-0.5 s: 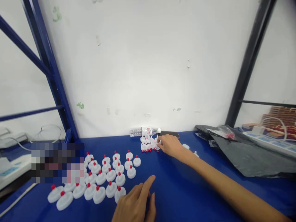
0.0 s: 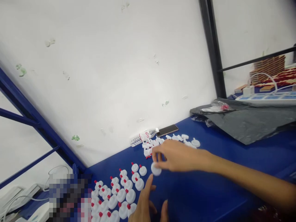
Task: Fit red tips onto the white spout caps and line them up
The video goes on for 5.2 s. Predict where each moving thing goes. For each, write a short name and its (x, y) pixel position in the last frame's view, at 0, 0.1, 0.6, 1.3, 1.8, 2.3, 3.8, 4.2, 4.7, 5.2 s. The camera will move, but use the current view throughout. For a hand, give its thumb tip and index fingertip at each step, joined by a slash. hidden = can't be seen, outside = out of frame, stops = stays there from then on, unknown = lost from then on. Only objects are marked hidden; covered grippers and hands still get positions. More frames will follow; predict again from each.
white spout cap: (156, 169) (161, 194) (161, 196) (173, 209) (158, 202) (145, 195) (154, 181) stops
white spout cap: hidden hidden hidden hidden hidden hidden (161, 145) (163, 143) (160, 167) (155, 193)
small red tip: hidden hidden hidden hidden (152, 153) hidden (152, 175) stops
right hand: (157, 166)/(157, 165) (161, 189)/(162, 186) (157, 149)/(157, 150) (162, 153)/(161, 153) (156, 152)/(153, 154) (155, 175)/(149, 166) (152, 187)/(150, 179) (161, 142)/(166, 139) (160, 171)/(165, 166) (158, 152)/(163, 154)

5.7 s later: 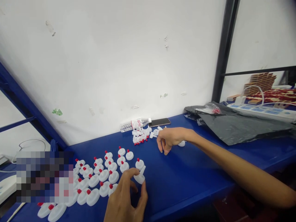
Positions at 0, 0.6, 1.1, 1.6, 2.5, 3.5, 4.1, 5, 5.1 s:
white spout cap: (140, 177) (138, 175) (138, 175) (149, 157) (139, 162) stops
white spout cap: hidden hidden (154, 133) (154, 135) (154, 137) (139, 178) (135, 177) (137, 155) (143, 143)
small red tip: (163, 152) (153, 158) (140, 165) (139, 162) (138, 157) stops
small red tip: hidden hidden hidden hidden hidden hidden (141, 145) (143, 139) (143, 138)
left hand: (141, 183)/(138, 172) (140, 180)/(137, 170) (139, 181)/(136, 163) (142, 181)/(137, 170) (144, 186)/(147, 178) (139, 182)/(139, 167) (140, 183)/(135, 164) (140, 182)/(130, 162) (138, 181)/(133, 164)
right hand: (167, 156)/(163, 153) (150, 166)/(145, 157) (146, 177)/(141, 165) (143, 157)/(148, 158) (151, 138)/(152, 138) (147, 138)/(147, 138) (139, 143)/(141, 146) (141, 146)/(138, 152) (142, 137)/(141, 142)

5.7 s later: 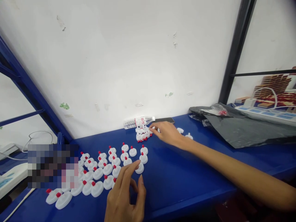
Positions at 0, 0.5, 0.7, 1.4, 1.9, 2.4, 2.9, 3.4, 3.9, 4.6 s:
white spout cap: hidden (153, 132) (142, 160) (138, 174) (140, 173) (139, 173) (139, 173) (151, 143) (147, 147) (147, 147)
small red tip: hidden hidden hidden hidden hidden (141, 153) (139, 164) (149, 138) (146, 142) (146, 142)
left hand: (141, 178)/(140, 164) (142, 177)/(136, 159) (145, 176)/(138, 156) (140, 175)/(140, 168) (143, 176)/(140, 172) (143, 176)/(138, 169) (144, 176)/(138, 169) (138, 177)/(133, 164) (138, 177)/(135, 164) (139, 176)/(138, 165)
right hand: (151, 130)/(150, 130) (153, 132)/(156, 132) (144, 157)/(147, 156) (153, 137)/(150, 135) (153, 136)/(153, 137) (143, 152)/(140, 150) (140, 170)/(136, 165) (148, 140)/(147, 140) (158, 121)/(159, 123) (172, 121)/(167, 122)

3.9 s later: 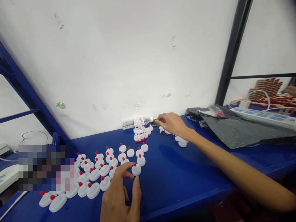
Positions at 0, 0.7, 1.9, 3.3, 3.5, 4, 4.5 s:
white spout cap: hidden (167, 127) (138, 173) (138, 173) (139, 174) (150, 159) (147, 145)
small red tip: hidden hidden hidden (142, 156) (140, 163) hidden hidden
left hand: (136, 178)/(133, 165) (137, 177)/(136, 166) (140, 176)/(140, 162) (142, 177)/(137, 160) (143, 178)/(137, 160) (151, 188)/(140, 161) (150, 188)/(143, 166)
right hand: (156, 121)/(157, 123) (170, 122)/(165, 122) (163, 128)/(163, 130) (145, 164)/(141, 162) (144, 170)/(141, 167) (147, 156)/(148, 160) (147, 147)/(147, 151)

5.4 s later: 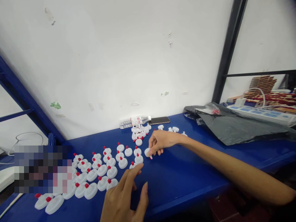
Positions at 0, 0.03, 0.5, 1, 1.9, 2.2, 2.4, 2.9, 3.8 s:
white spout cap: hidden hidden hidden (176, 136) (176, 136) (176, 136) (176, 136) (162, 139) (148, 182)
small red tip: (151, 158) (151, 157) (144, 166) (145, 158) (145, 148) stops
left hand: (144, 184)/(143, 166) (144, 184)/(142, 166) (142, 182)/(143, 166) (137, 180)/(137, 170) (137, 180)/(139, 170) (136, 180)/(139, 170) (137, 182)/(141, 171) (143, 184)/(140, 167) (140, 183)/(146, 180)
right hand: (146, 158)/(152, 155) (146, 157)/(152, 155) (145, 144)/(158, 147) (143, 183)/(145, 181) (143, 155)/(142, 153) (151, 121)/(153, 125) (173, 125)/(176, 127) (163, 136)/(164, 139) (154, 131)/(156, 130)

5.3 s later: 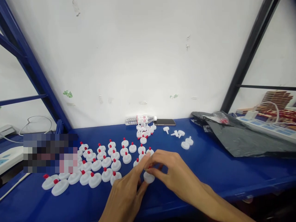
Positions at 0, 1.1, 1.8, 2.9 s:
white spout cap: (149, 177) (148, 173) (146, 170) (146, 170)
white spout cap: (185, 145) (185, 145) (185, 145) (150, 180)
left hand: (146, 175)/(147, 155) (143, 183)/(152, 177) (143, 185)/(154, 181) (150, 182)/(153, 167)
right hand: (149, 170)/(145, 173) (147, 172)/(141, 166) (183, 141)/(183, 145) (155, 132)/(153, 135)

